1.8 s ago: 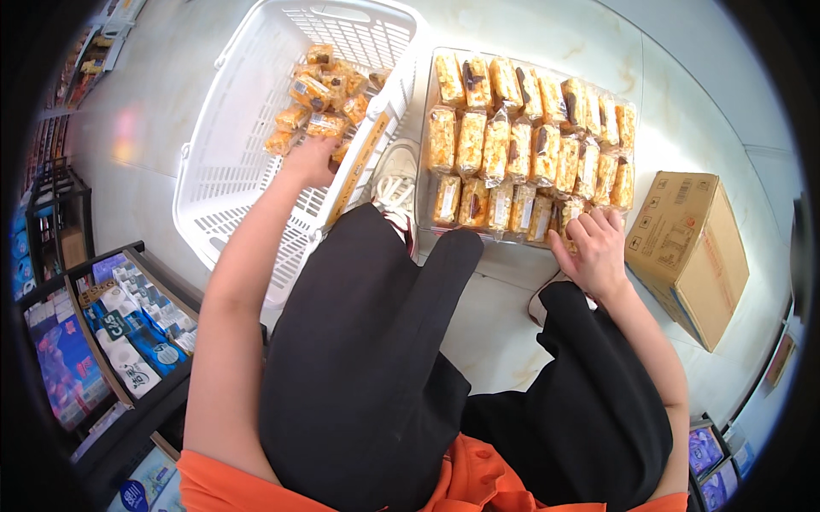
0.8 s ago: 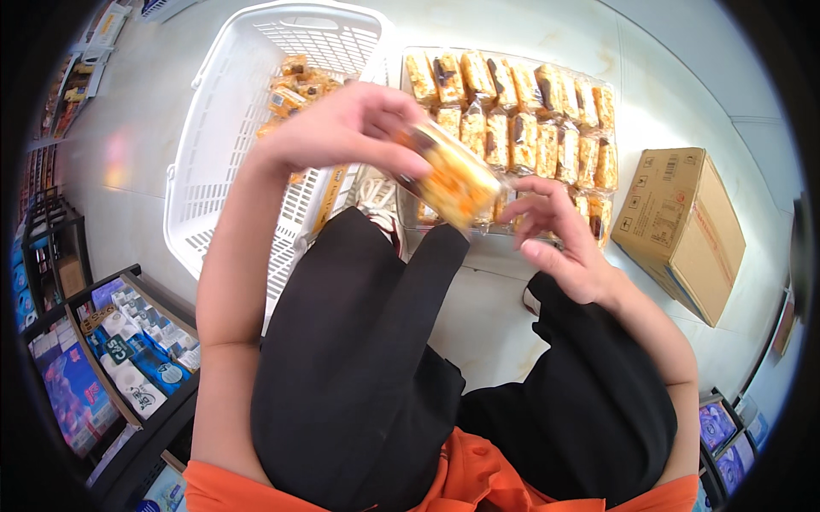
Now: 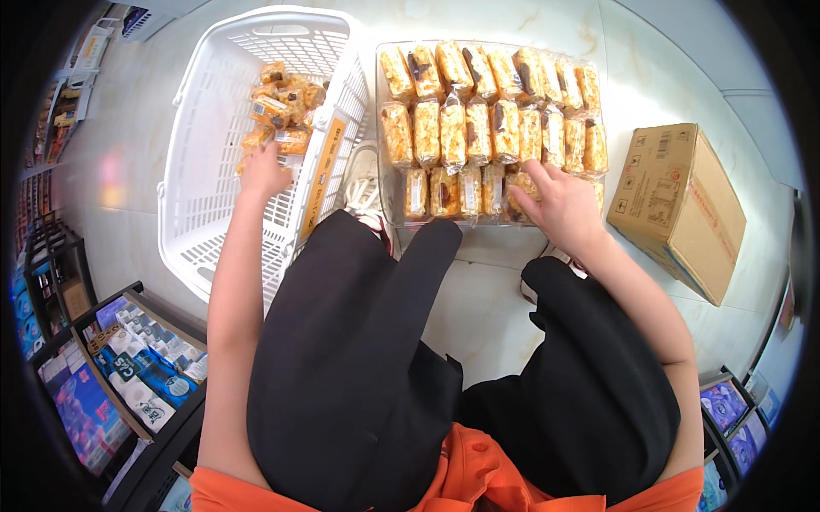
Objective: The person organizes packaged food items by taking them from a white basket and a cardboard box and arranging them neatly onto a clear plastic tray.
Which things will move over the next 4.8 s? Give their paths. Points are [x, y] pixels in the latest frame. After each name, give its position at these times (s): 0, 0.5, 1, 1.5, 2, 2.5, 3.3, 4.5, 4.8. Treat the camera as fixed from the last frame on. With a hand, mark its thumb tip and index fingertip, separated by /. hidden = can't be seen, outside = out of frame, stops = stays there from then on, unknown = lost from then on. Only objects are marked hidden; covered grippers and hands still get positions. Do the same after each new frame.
wrapped yellow pastry bar: hidden [272, 177] [264, 79] [450, 171] [459, 269] [499, 178] [494, 186] [481, 185] [481, 185]
wrapped yellow pastry bar: [243, 164] [243, 164] [243, 164] [243, 164] [243, 164] [243, 164] [249, 170] [415, 193] [461, 265]
left hand: [280, 171]/[277, 148] [281, 185]/[263, 177] [251, 67]/[261, 76] [436, 133]/[463, 152] [476, 233]/[474, 255] [230, 97]/[235, 96] [262, 191]/[250, 173] [402, 142]/[427, 159] [460, 213]/[468, 244]
right hand: [519, 190]/[533, 173] [509, 233]/[507, 186] [518, 240]/[509, 204] [515, 229]/[509, 190] [489, 284]/[465, 267] [502, 213]/[500, 204] [495, 246]/[489, 200] [482, 256]/[483, 192] [484, 289]/[458, 260]

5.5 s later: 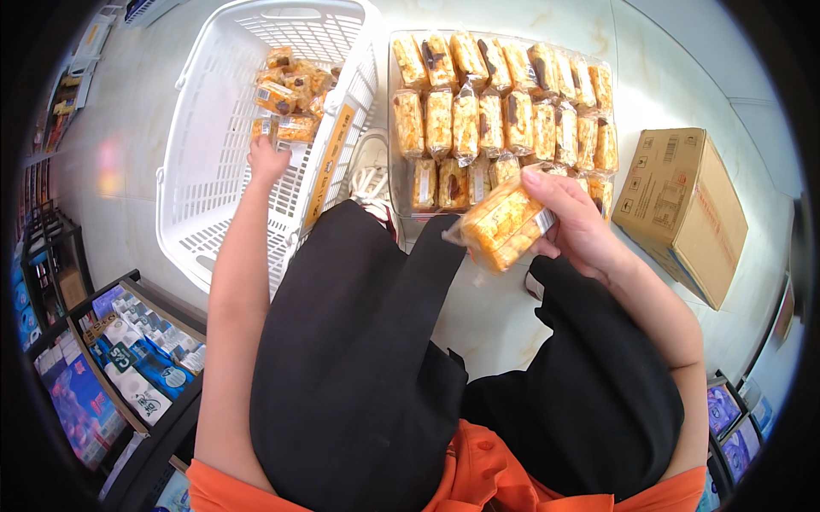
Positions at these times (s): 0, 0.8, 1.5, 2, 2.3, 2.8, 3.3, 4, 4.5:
wrapped yellow pastry bar: [507, 223] [487, 226] [482, 183] [481, 187] hidden hidden hidden [478, 187] [478, 187]
wrapped yellow pastry bar with dark fruit: [264, 131] [279, 152] [253, 35] [462, 124] [472, 179] [486, 171] [488, 177] [455, 197] [459, 185]
left hand: [281, 146]/[261, 128] [292, 165]/[264, 156] [286, 32]/[248, 36] [435, 168]/[473, 89] [431, 165]/[434, 158] [451, 182]/[497, 94] [445, 188]/[486, 90] [292, 170]/[269, 149] [310, 156]/[304, 127]
right hand: [525, 175]/[506, 206] [514, 258]/[503, 265] [493, 224]/[478, 208] [492, 233]/[475, 201] [527, 182]/[473, 169] [516, 216]/[516, 135] [510, 231]/[506, 144] [464, 235]/[456, 206] [468, 216]/[474, 210]

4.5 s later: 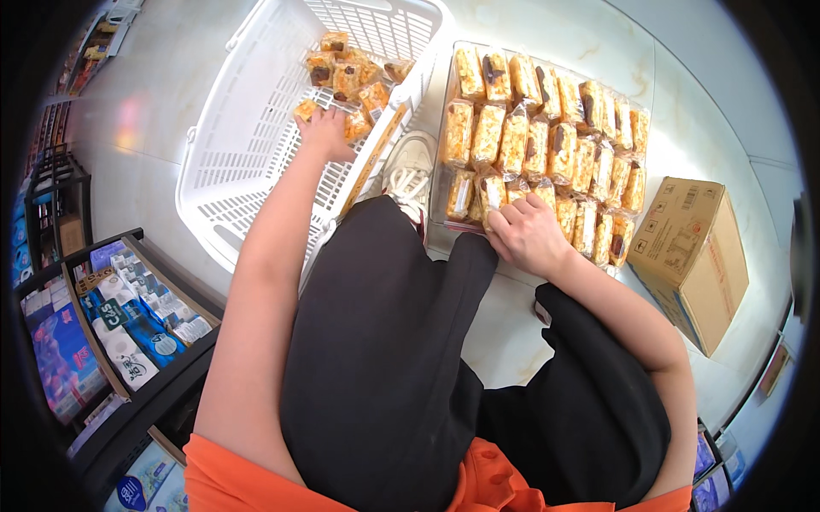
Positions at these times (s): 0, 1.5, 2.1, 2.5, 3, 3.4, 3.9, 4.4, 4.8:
wrapped yellow pastry bar: [355, 125] [477, 209] [473, 192] [476, 194] [492, 205] stops
left hand: [341, 147]/[339, 117] [450, 191]/[429, 188] [462, 211]/[436, 190] [455, 209]/[435, 186] [462, 171]/[449, 115] [514, 189]/[524, 133] [508, 174]/[514, 113] [511, 183]/[526, 115] [475, 146]/[443, 83]
right hand: [495, 232]/[502, 226] [485, 260]/[471, 239] [493, 241]/[479, 199] [484, 230]/[471, 190] [566, 221]/[592, 168] [516, 204]/[543, 147] [530, 206]/[543, 149] [540, 195]/[553, 141] [569, 186]/[589, 140]

